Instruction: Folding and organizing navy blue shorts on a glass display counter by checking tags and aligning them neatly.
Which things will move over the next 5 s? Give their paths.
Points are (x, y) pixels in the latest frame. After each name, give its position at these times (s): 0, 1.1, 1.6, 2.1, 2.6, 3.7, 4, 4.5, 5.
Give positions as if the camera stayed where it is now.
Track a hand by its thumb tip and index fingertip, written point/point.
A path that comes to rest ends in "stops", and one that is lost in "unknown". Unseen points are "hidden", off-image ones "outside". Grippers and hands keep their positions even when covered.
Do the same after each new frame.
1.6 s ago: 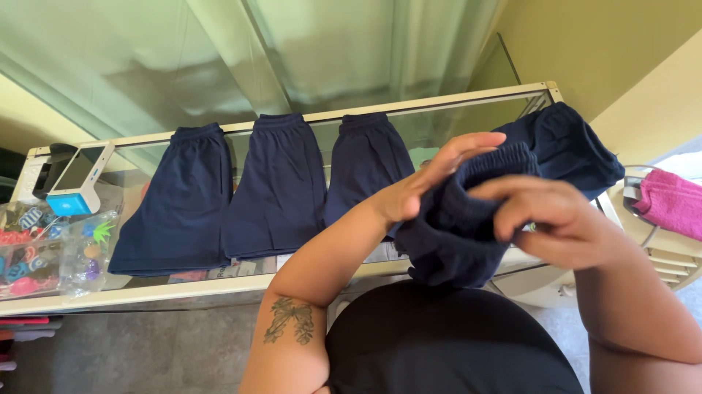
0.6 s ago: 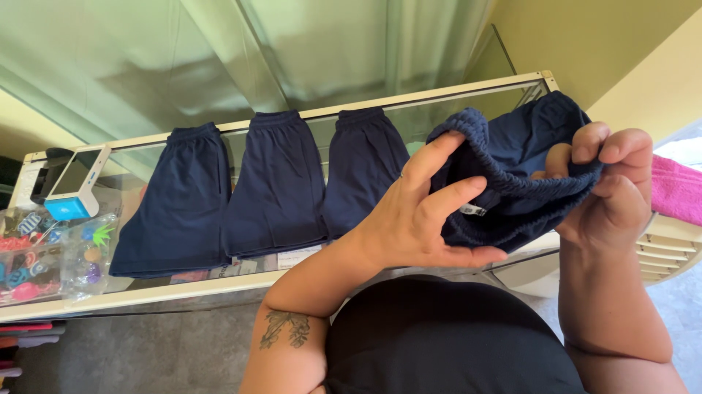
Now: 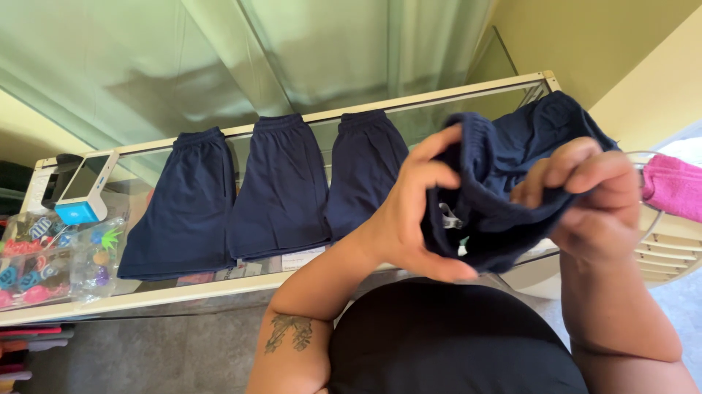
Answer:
navy blue shorts: (494, 202) (464, 152) (476, 191) (502, 187) (470, 295) (492, 321) (547, 376) (529, 385) (527, 380)
left hand: (472, 276)/(455, 179) (452, 99)/(483, 86) (474, 120)/(503, 90) (399, 234)/(406, 236) (345, 327)/(400, 300) (386, 292)/(379, 291) outside/(517, 342) (494, 360)/(486, 340) (487, 369)/(481, 357)
right hand: (569, 215)/(577, 188) (531, 113)/(540, 83) (508, 151)/(565, 119) (547, 181)/(543, 153) (572, 286)/(562, 227) (571, 344)/(608, 346) (541, 353)/(531, 314) (548, 341)/(534, 339) (576, 349)/(577, 351)

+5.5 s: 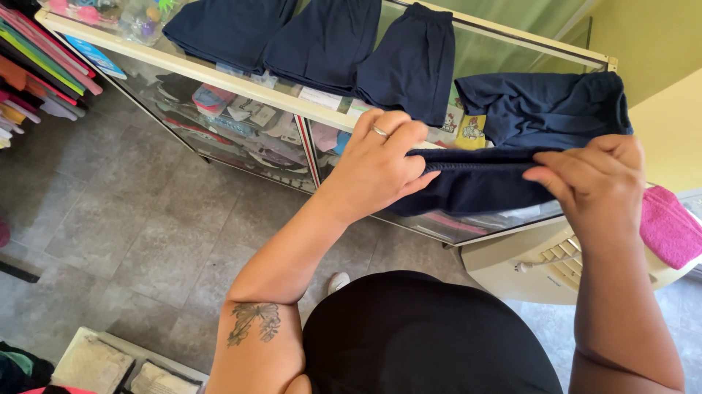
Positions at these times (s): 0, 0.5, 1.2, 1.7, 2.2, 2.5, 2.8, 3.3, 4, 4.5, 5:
navy blue shorts: (477, 184) (474, 189) (473, 179) (474, 159) (453, 247) (419, 305) (493, 272) (623, 278) (625, 138) (475, 109) (483, 124)
navy blue shorts: (545, 109) (545, 109) (545, 109) (545, 109) (545, 109) (545, 109) (545, 109) (545, 109) (479, 107) (389, 229) (348, 254)
left hand: (437, 167)/(397, 174) (421, 158)/(406, 164) (438, 137)/(417, 122) (477, 183)/(478, 144) (398, 254)/(438, 200) (337, 247)/(384, 255) (425, 183)/(432, 184) (659, 124)/(621, 139) (535, 59)/(576, 14) (420, 175)/(442, 118) (283, 322)/(324, 288)
right hand: (525, 169)/(538, 158) (521, 176)/(550, 148) (511, 150)/(538, 170) (490, 159)/(507, 129) (526, 283)/(505, 256) (529, 342)/(490, 317) (589, 299)/(589, 266) outside outside (499, 57)/(527, 37) (434, 186)/(424, 164)

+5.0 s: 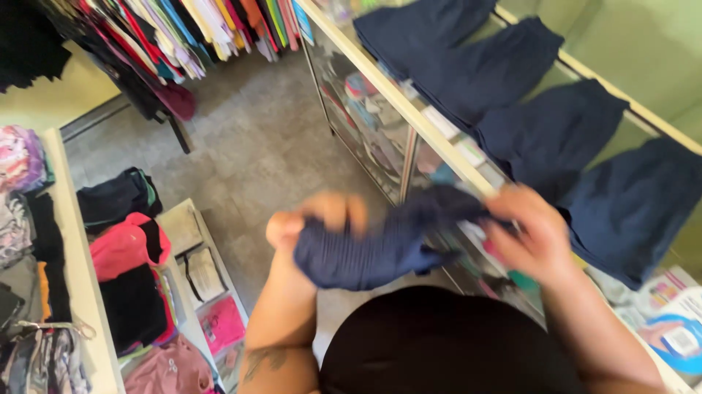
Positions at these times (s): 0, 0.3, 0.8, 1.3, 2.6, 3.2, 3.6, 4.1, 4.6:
navy blue shorts: (378, 243) (387, 306) (351, 261) (328, 257) (355, 234) (358, 228) (341, 232) stops
left hand: (290, 234)/(333, 234) (350, 359)/(341, 329) (316, 210)/(317, 217) (309, 202)/(317, 207) (334, 201)/(341, 205) (336, 194)/(342, 200) (325, 197)/(331, 202) (329, 200)/(334, 206) (323, 203)/(328, 209)
right hand: (484, 230)/(485, 204) (472, 293)/(455, 275) (423, 263)/(403, 267) (364, 275)/(366, 275) (361, 232)/(363, 211) (370, 228)/(370, 209) (371, 228)/(350, 226) (361, 235)/(361, 213) (357, 240)/(365, 224)

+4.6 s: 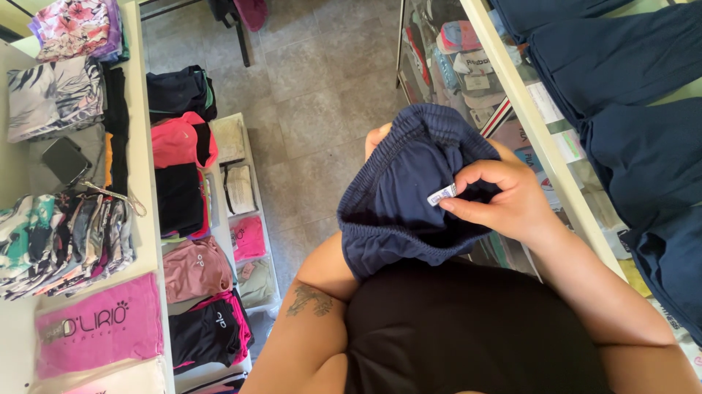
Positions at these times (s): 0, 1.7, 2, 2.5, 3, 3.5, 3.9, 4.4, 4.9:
navy blue shorts: (415, 192) (522, 51) (542, 151) (453, 167) (449, 115) (435, 117) (508, 168) (629, 289) (595, 262)
left hand: (411, 157)/(414, 165) outside (301, 113)/(303, 62) (492, 59)/outside (410, 95)/(394, 64) (420, 81)/(427, 25) (503, 132)/(527, 87) (648, 212)/(636, 213) (633, 197)/(630, 201)
right hand: (442, 206)/(457, 192) outside outside (526, 100)/(539, 60) (505, 46)/(529, 27) (501, 93)/(545, 39) (595, 170)/(653, 140) outside outside

